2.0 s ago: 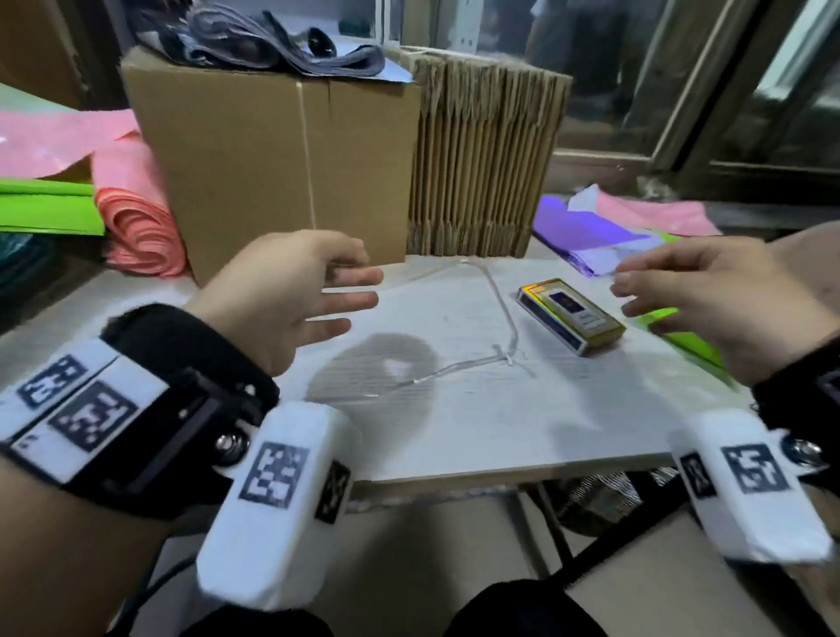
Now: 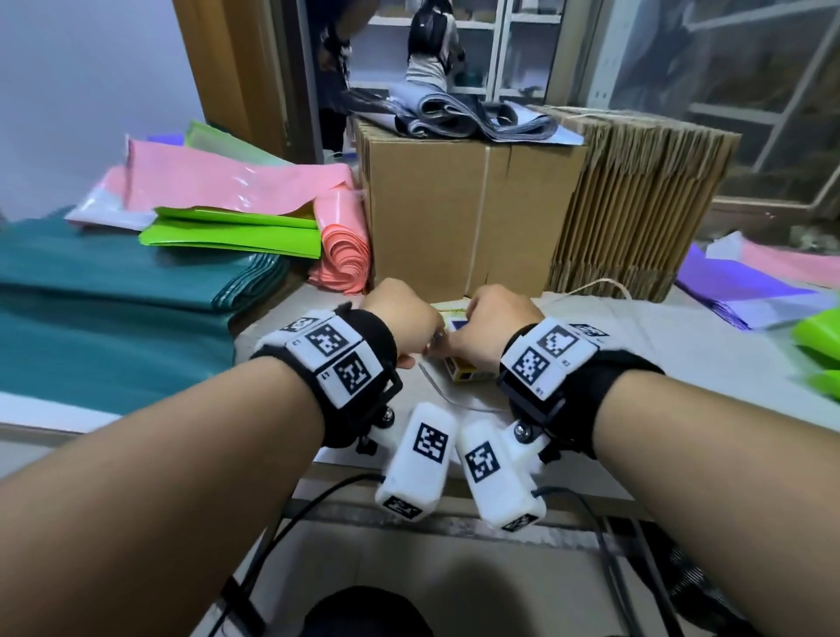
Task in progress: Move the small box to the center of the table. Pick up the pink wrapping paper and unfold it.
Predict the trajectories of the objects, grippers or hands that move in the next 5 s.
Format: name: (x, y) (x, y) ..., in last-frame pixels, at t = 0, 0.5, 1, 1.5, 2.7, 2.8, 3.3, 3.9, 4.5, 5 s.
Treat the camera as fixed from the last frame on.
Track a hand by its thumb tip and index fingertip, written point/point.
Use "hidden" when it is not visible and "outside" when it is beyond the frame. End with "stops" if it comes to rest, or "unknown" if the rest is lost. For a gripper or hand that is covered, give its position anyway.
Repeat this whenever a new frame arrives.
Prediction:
pink plastic wrapping paper: (234, 184) (234, 184) (234, 184) (246, 189) (458, 322) (479, 331) (556, 319) (610, 304) (512, 335) (581, 272)
left hand: (433, 324)/(433, 331) (421, 317)/(411, 319) (321, 225)/(313, 228) (215, 216)/(218, 203) (523, 252)/(504, 268) (539, 258)/(520, 276) (613, 284)/(649, 271) (621, 253)/(639, 249) (506, 319)/(501, 301) (572, 265)/(570, 247)
right hand: (426, 346)/(470, 336) (429, 337)/(460, 320) (424, 314)/(446, 305) (421, 300)/(434, 292) (493, 321)/(558, 355) (518, 316)/(570, 356) (626, 290)/(644, 265) (718, 254)/(699, 268) (567, 282)/(564, 288) (698, 185)/(679, 185)

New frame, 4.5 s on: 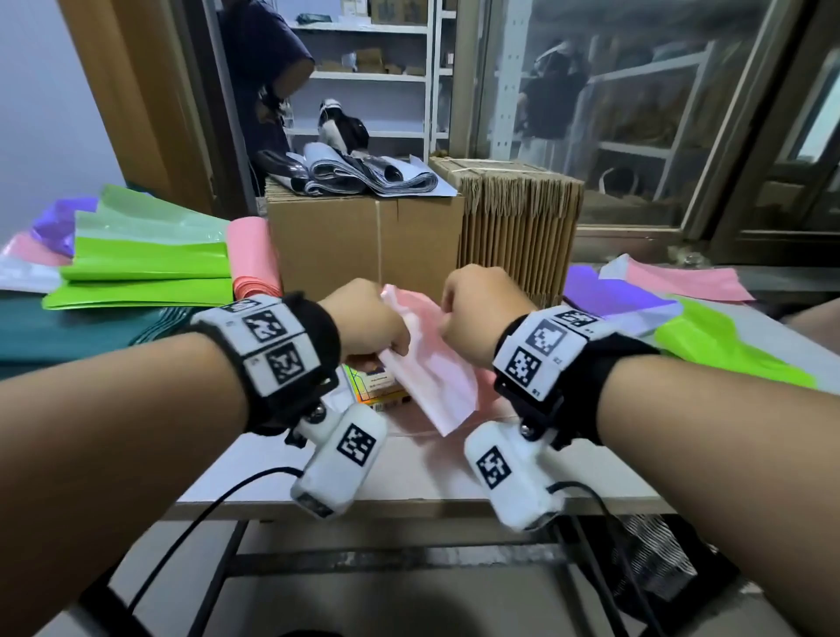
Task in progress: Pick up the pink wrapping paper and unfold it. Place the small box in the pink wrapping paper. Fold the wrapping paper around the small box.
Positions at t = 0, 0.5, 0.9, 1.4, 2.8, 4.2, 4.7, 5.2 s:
small yellow box: (373, 382) (373, 382) (373, 382) (367, 359) (421, 381) hidden hidden hidden
pink plastic wrapping paper: (436, 361) (493, 297) (412, 376) (428, 366) (445, 383) (436, 380) (413, 410) (412, 419)
left hand: (397, 349)/(393, 334) (451, 298)/(448, 283) (387, 355)/(361, 315) (389, 395)/(354, 340) (413, 405)/(403, 388) (339, 350)/(365, 361) (355, 350)/(348, 355) (366, 334)/(361, 340)
right hand: (446, 313)/(446, 318) (525, 230)/(515, 230) (431, 339)/(429, 347) (455, 338)/(460, 344) (410, 363)/(419, 357) (398, 348)/(439, 369) (435, 357)/(450, 360) (411, 335)/(416, 341)

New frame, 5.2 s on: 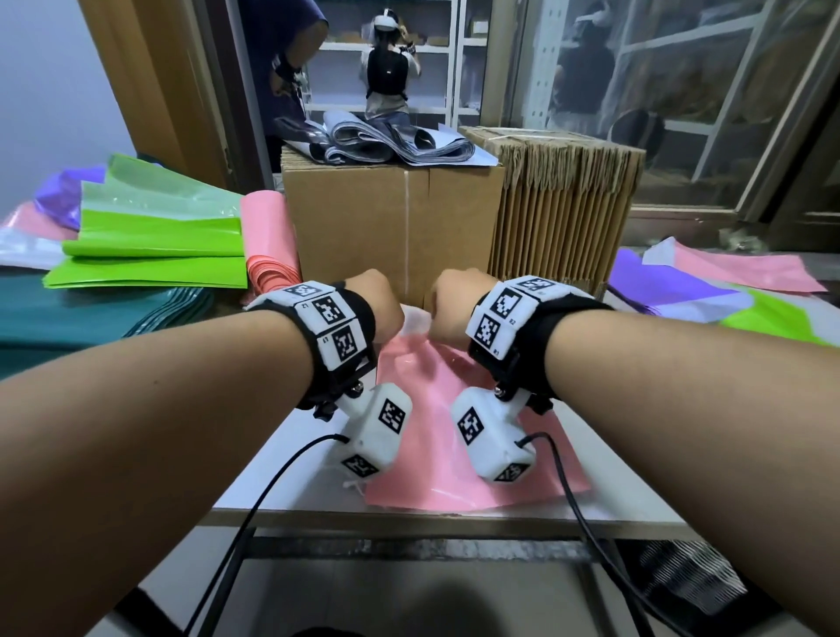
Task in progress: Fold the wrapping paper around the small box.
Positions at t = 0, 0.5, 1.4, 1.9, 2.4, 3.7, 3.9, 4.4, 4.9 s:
left hand: (390, 321)/(385, 327) (386, 320)/(391, 314) (393, 307)/(390, 319) (384, 290)/(385, 304) (378, 288)/(378, 299) (423, 319)/(423, 300) (432, 313)/(448, 284) (458, 305)/(453, 292) (459, 300)/(454, 292)
right hand: (441, 324)/(447, 331) (401, 320)/(409, 311) (389, 318)/(397, 320) (392, 318)/(388, 308) (384, 324)/(390, 312) (477, 305)/(459, 295) (477, 309)/(462, 299) (465, 314)/(460, 306) (466, 311)/(463, 308)

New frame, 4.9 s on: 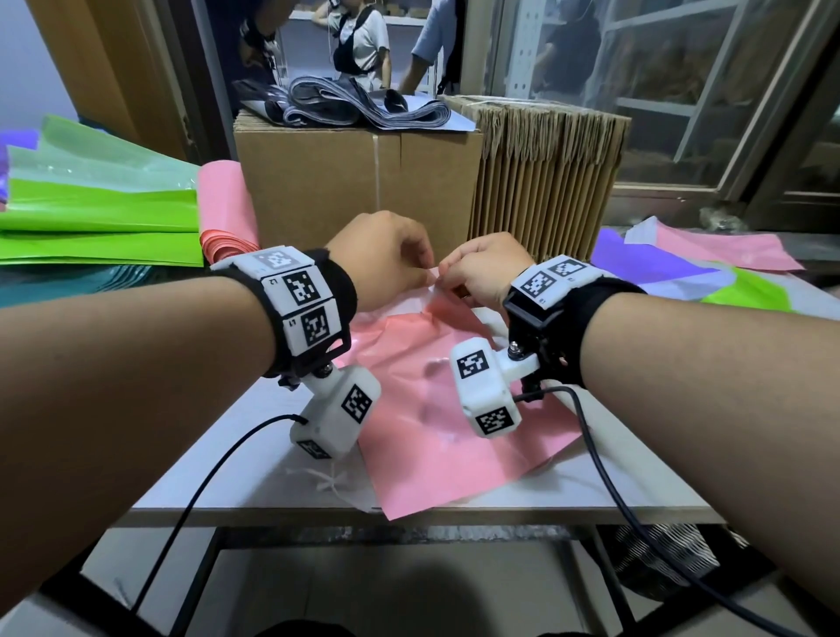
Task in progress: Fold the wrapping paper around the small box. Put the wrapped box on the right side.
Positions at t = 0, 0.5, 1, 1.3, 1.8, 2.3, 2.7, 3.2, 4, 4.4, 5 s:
pink plastic wrapping paper: (433, 401) (433, 401) (435, 401) (442, 395) (448, 389) (453, 382) (456, 384) (477, 373) (482, 269) (423, 227) (453, 320)
left hand: (435, 278)/(430, 270) (435, 278)/(428, 274) (427, 282)/(423, 278) (402, 293)/(397, 289) unknown
right hand: (442, 290)/(439, 286) (438, 271)/(438, 269) (434, 274)/(434, 275) (470, 267)/(460, 272) unknown

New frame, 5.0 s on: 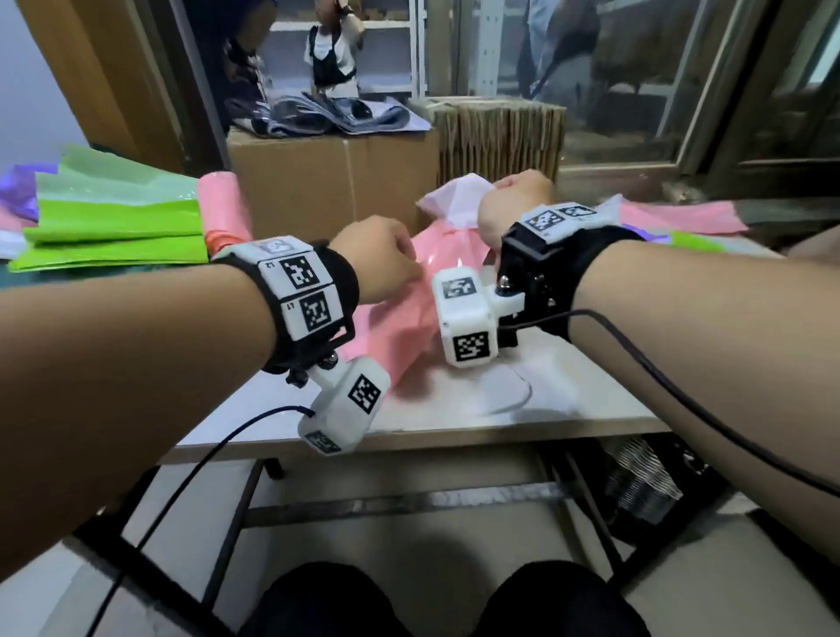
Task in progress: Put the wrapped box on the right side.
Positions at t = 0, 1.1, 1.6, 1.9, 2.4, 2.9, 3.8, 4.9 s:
pink plastic wrapping paper: (420, 289) (423, 320) (413, 329) (413, 329) (407, 332) (402, 346) (394, 346) (416, 343)
left hand: (415, 260)/(410, 264) (407, 313)/(404, 308) (429, 271)/(408, 287) (379, 271)/(394, 281) (363, 283)/(368, 292) (348, 313)/(349, 321) (350, 320)/(351, 318) (376, 361)/(379, 309)
right hand: (481, 206)/(482, 200) (408, 285)/(425, 300) (391, 306)/(404, 314) (388, 326)/(399, 329) (409, 341)/(411, 342) (424, 364)/(442, 359) (406, 392)/(418, 379) (440, 375)/(437, 371)

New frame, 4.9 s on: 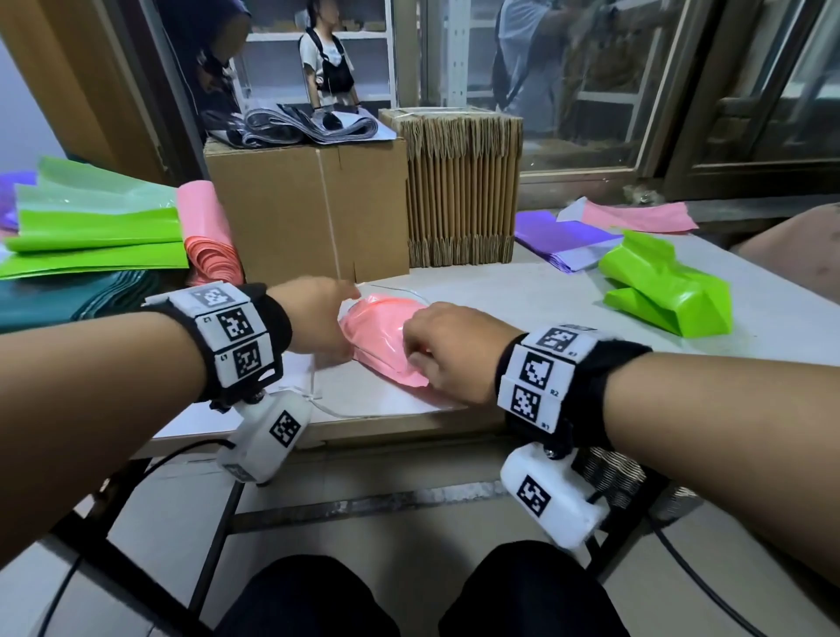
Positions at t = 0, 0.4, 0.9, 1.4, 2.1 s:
pink plastic wrapping paper: (387, 336) (404, 341) (433, 297) (439, 314) (677, 272)
left hand: (350, 354)/(353, 307) (380, 362)/(384, 293) (395, 341)/(386, 312) (409, 288)/(407, 282) (639, 231)/(630, 233)
right hand: (408, 364)/(406, 361) (413, 416)/(421, 402) (455, 241)/(454, 249) (417, 271)/(435, 274) (663, 242)/(662, 272)

